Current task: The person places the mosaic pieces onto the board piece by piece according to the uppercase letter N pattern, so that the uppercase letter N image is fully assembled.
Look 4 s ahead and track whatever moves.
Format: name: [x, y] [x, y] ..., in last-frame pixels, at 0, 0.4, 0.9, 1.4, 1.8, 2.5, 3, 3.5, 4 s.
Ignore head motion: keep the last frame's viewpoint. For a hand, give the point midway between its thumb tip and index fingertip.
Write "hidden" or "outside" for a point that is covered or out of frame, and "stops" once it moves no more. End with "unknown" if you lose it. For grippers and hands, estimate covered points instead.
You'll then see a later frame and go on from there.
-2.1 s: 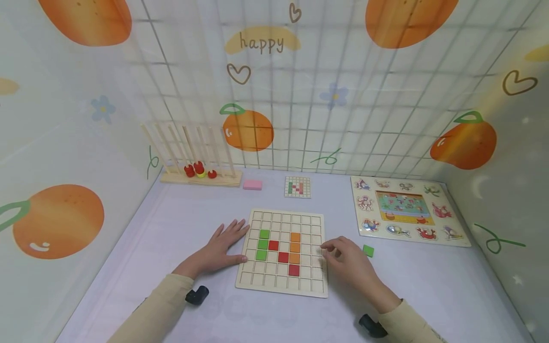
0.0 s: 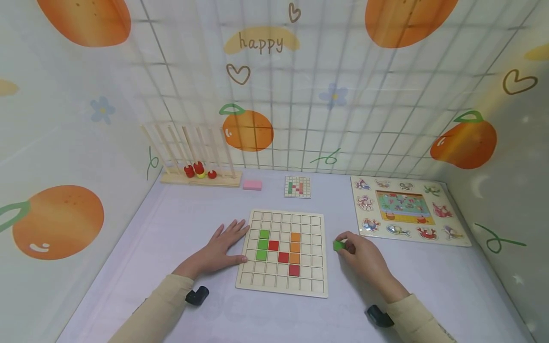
green square mosaic tile: [338, 246] [334, 247] [319, 249] [297, 255] [281, 260] [264, 267] [259, 268] stops
right hand: [336, 247] [333, 246] [318, 248] [296, 254] [281, 259] [263, 265] [257, 268] stops

